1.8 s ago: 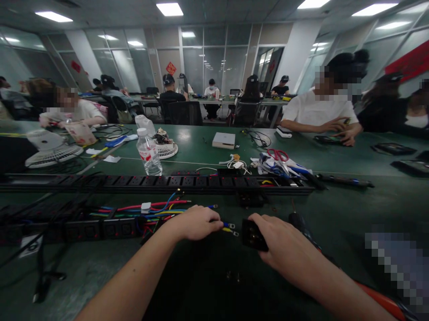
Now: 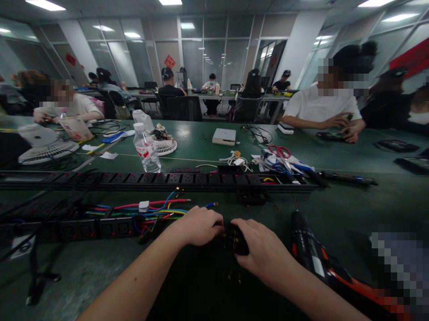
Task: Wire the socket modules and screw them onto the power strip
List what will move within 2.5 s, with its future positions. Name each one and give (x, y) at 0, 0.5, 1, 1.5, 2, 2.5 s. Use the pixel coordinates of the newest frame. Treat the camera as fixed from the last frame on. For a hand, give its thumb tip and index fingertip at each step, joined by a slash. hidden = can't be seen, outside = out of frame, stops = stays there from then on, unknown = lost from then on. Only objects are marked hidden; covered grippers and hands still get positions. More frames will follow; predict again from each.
black socket module: (235, 239) (241, 244) (245, 247) stops
black and orange cordless drill: (316, 259) (316, 259) (316, 259) (316, 259) (322, 266) hidden
left hand: (223, 228)/(221, 231) (221, 230)/(224, 224) (219, 217)/(221, 214) (230, 234)/(221, 233) (240, 282)/(238, 284) (235, 255)/(239, 261)
right hand: (244, 251)/(232, 226) (266, 251)/(259, 216) (346, 292)/(327, 264) (345, 295)/(325, 266) (338, 287)/(329, 261) (373, 308)/(359, 310)

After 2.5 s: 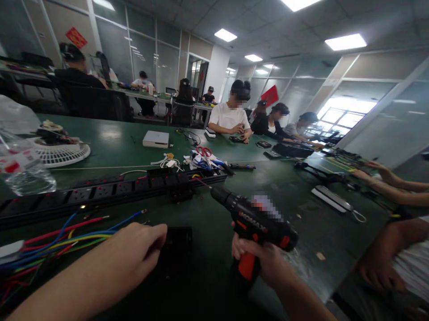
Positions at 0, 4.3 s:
black and orange cordless drill: (258, 230) (218, 223)
blue and yellow wire bunch: (94, 236) (62, 236)
left hand: (155, 251)/(161, 256) (147, 229)/(154, 226)
right hand: (239, 241)/(236, 246) (231, 217)/(215, 221)

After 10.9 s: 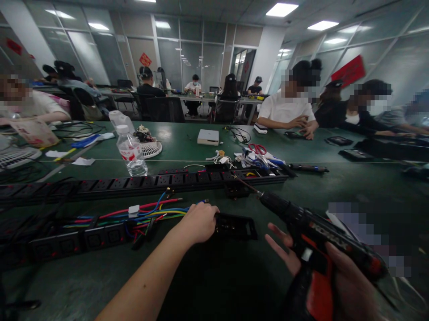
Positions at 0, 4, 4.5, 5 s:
black and orange cordless drill: (318, 245) hidden (296, 246) (288, 247)

